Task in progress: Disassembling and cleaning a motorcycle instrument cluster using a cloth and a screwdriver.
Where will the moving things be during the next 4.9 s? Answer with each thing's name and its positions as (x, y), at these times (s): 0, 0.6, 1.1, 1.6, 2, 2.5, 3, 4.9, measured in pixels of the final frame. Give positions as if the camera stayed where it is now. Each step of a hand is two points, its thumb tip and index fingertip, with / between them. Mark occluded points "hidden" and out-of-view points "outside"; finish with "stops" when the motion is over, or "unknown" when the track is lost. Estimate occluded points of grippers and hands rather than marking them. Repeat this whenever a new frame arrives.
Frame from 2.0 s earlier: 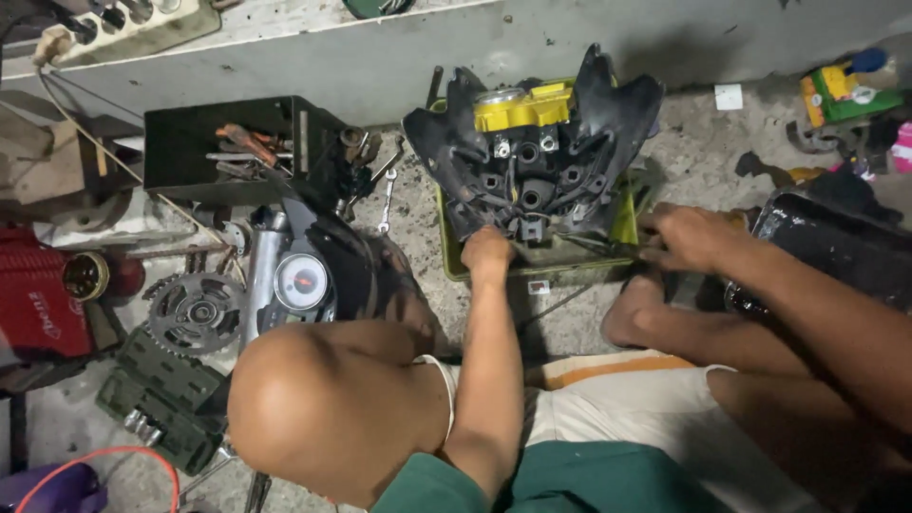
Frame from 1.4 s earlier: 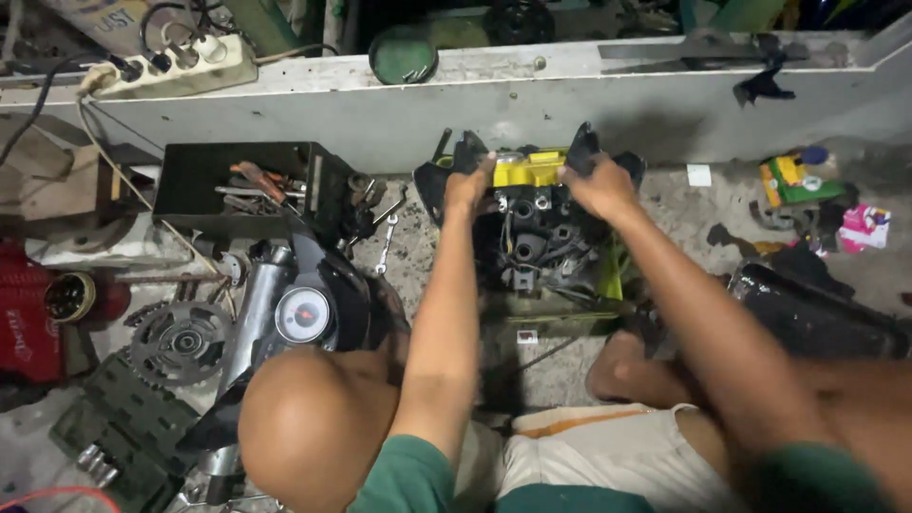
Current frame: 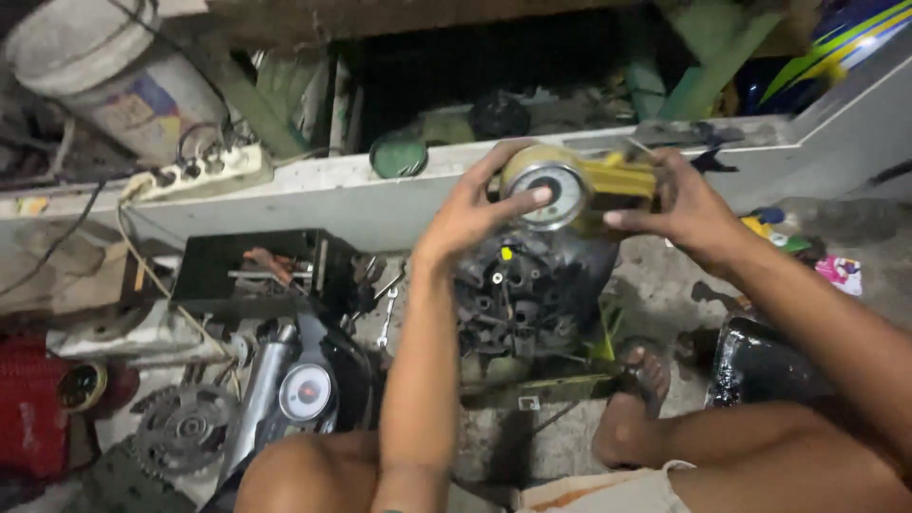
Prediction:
yellow and black instrument cluster: (577, 190) (557, 222) (532, 227) (529, 214) (525, 211) (523, 222) (531, 230) (527, 245)
left hand: (552, 202)/(541, 148) (532, 286)/(504, 179) (510, 277)/(462, 195) (507, 264)/(455, 162) (507, 266)/(451, 160) (498, 292)/(449, 168) (501, 289)/(462, 176) (472, 236)/(468, 214)
right hand: (595, 223)/(623, 165) (623, 261)/(654, 219) (613, 244)/(603, 195) (596, 230)/(585, 157) (613, 236)/(586, 159) (618, 243)/(593, 170) (608, 249)/(595, 171) (592, 280)/(598, 225)

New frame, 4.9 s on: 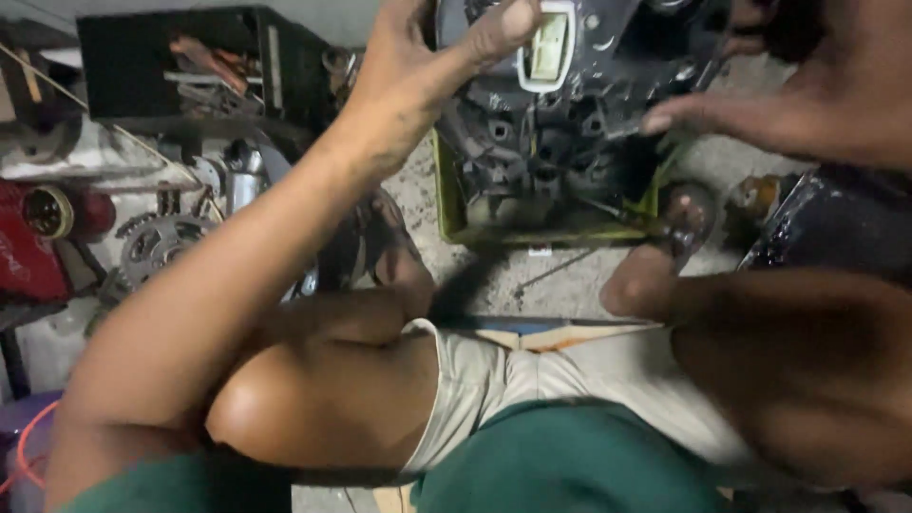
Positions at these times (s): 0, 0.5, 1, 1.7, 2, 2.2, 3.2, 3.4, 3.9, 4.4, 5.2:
yellow and black instrument cluster: (584, 50) outside outside (543, 9) (567, 31) (571, 34) outside outside outside (563, 4) outside
dirty white cloth: hidden hidden hidden hidden (681, 123) (740, 70) outside outside outside outside outside
left hand: (511, 29)/outside outside outside (527, 12)/outside (551, 26)/outside (547, 25)/outside (602, 21)/outside (626, 28)/outside (566, 37)/outside (526, 82)/outside (523, 38)/(570, 20)

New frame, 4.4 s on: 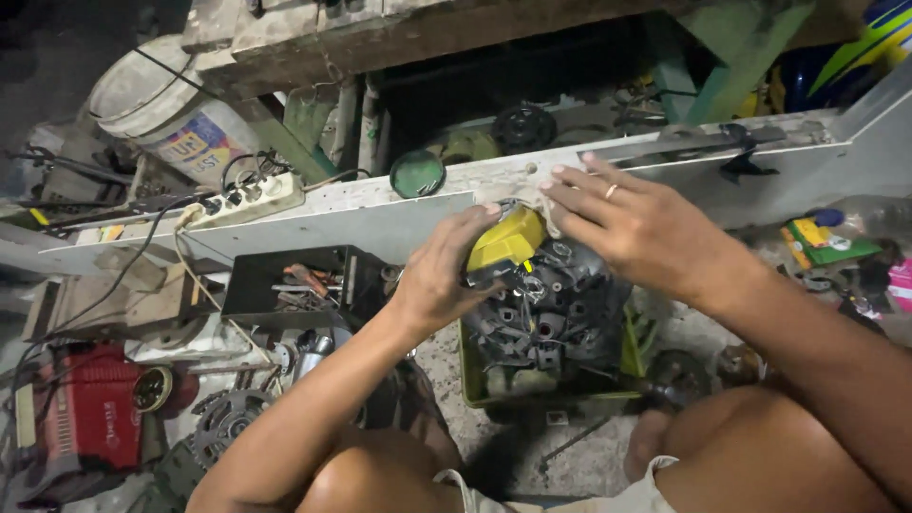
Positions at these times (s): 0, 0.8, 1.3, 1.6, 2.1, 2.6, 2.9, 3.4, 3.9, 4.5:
yellow and black instrument cluster: (506, 245) (529, 229) (538, 254) (533, 282) (541, 288) (551, 290) (530, 234) (519, 237) (511, 237) (491, 232)
dirty white cloth: (556, 192) (507, 231) (562, 248) (559, 276) (596, 299) (600, 308) (571, 263) (564, 247) (548, 231) (532, 230)
left hand: (499, 283)/(490, 215) (491, 260)/(505, 253) (537, 274)/(556, 302) (537, 294)/(550, 314) (525, 295)/(539, 306) (546, 303)/(528, 293) (485, 221)/(477, 186) (523, 264)/(509, 208) (546, 286)/(510, 209) (527, 281)/(486, 207)
right hand: (587, 221)/(562, 209) (557, 252)/(518, 219) (540, 257)/(535, 243) (552, 299)/(530, 291) (557, 264)/(563, 244) (555, 312)/(540, 258) (547, 250)/(553, 195) (567, 246)/(532, 187) (548, 237)/(539, 167) (521, 227)/(520, 153)

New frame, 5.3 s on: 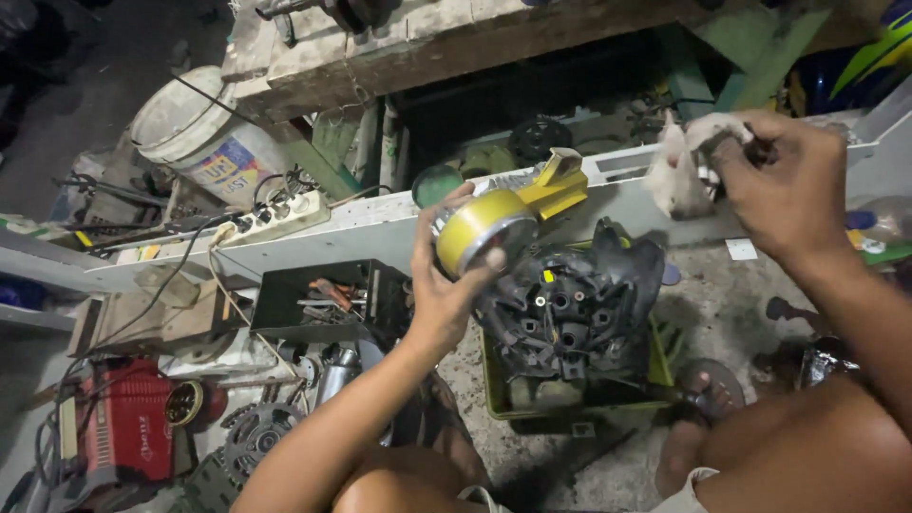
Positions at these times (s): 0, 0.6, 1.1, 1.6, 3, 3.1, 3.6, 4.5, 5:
yellow and black instrument cluster: (506, 217) (525, 259) (488, 209) (525, 246) (545, 241) (543, 241) (543, 232) (532, 241) (533, 253)
dirty white cloth: (690, 165) (584, 227) (583, 257) (608, 241) (595, 264) (601, 271) (657, 213) (606, 203) (572, 244)
left hand: (506, 263)/(470, 198) (540, 303)/(514, 240) (495, 255)/(454, 197) (510, 275)/(502, 211) (521, 215)/(499, 221) (525, 223)/(505, 227) (534, 266)/(475, 178) (552, 288)/(475, 184) (554, 305)/(509, 195)
right hand: (715, 145)/(707, 122) (590, 267)/(581, 213) (598, 236)/(607, 228) (639, 231)/(586, 186) (650, 266)/(583, 208) (643, 271)/(591, 217) (683, 219)/(662, 168) (640, 228)/(627, 191) (586, 289)/(581, 268)

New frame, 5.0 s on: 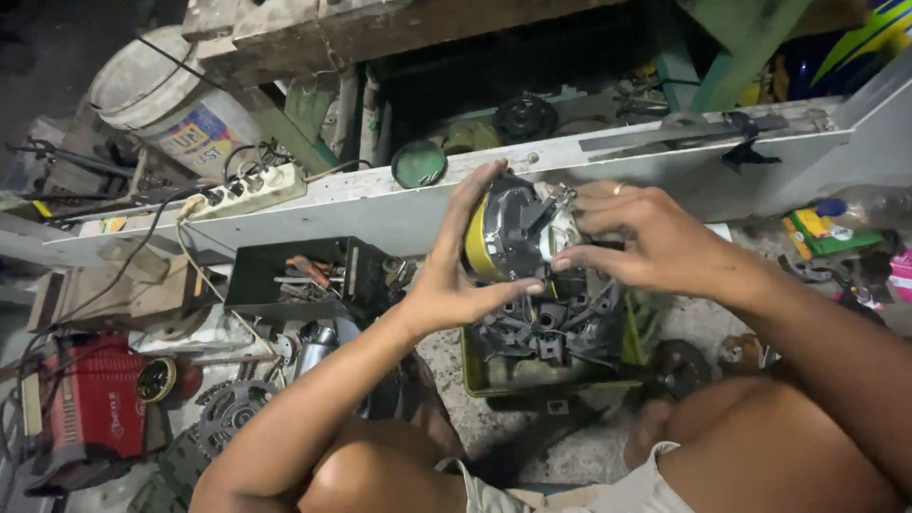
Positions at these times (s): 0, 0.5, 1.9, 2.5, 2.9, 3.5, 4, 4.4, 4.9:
yellow and black instrument cluster: (516, 232) (511, 223) (535, 264) (518, 235) (504, 233) (514, 221) (527, 237) (536, 218) (579, 253)
long screwdriver with black and yellow handle: (626, 370) (626, 370) (626, 370) (613, 335) (642, 270) (713, 189) (577, 263) (609, 224) (606, 246)
dirty white cloth: (563, 231) (619, 239) (599, 295) (594, 316) stops
left hand: (536, 288)/(492, 170) (504, 253)/(465, 171) (471, 238)/(507, 245) (462, 209)/(491, 219) (445, 207)/(484, 202) (447, 198)/(484, 191) (469, 213)/(500, 207) (495, 196)/(503, 169) (528, 242)/(539, 216)
right hand: (569, 271)/(564, 249) (616, 200)/(617, 206) (657, 339)/(652, 328) (632, 360)/(621, 334) (682, 211)/(665, 233) (775, 171)/(763, 150) (666, 258)/(671, 210) (701, 205)/(703, 173) (674, 269)/(669, 232)

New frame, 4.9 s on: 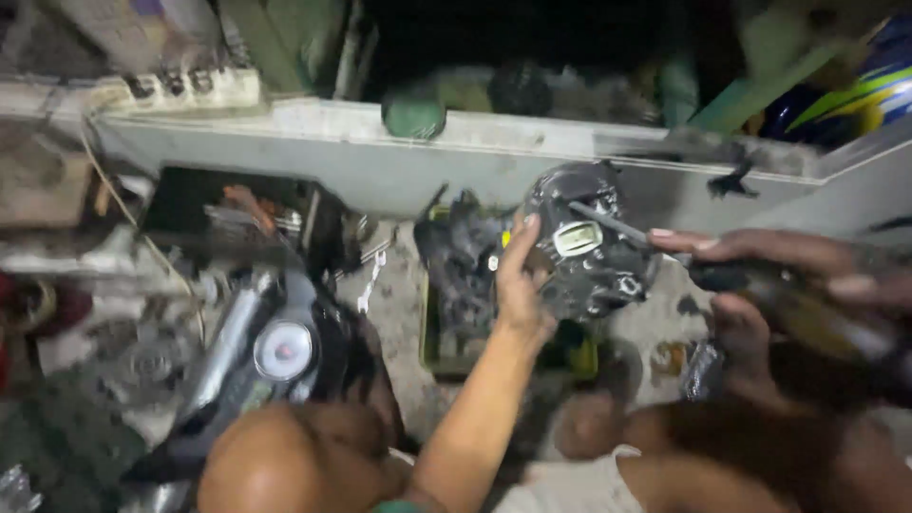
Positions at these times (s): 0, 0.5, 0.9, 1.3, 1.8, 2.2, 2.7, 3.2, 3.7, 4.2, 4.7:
yellow and black instrument cluster: (584, 239) (583, 238) (567, 234) (565, 234) (573, 243) (576, 244) (573, 243) (571, 244) (553, 238) (527, 238) (514, 237)
long screwdriver with black and yellow handle: (684, 261) (639, 271) (590, 274) (608, 260) (627, 243) (685, 264) (628, 259) (647, 232) (686, 242) (659, 257) (633, 297)
left hand: (538, 219)/(544, 190) (515, 211)/(561, 205) (501, 206)/(543, 195) (510, 206)/(544, 183) (528, 210)/(556, 199) (529, 215)/(557, 200) (518, 212)/(554, 205) (522, 212)/(553, 202) (520, 214)/(532, 186) (491, 219)/(505, 188) (491, 226)/(507, 194)
right hand: (715, 288)/(725, 251) (677, 329)/(646, 292) (628, 342)/(605, 297) (632, 320)/(636, 277) (694, 277)/(674, 248) (712, 277)/(695, 250) (667, 285)/(653, 254) (684, 232)/(674, 224) (727, 267)/(721, 244) (732, 272)/(721, 250) (666, 332)/(642, 293)

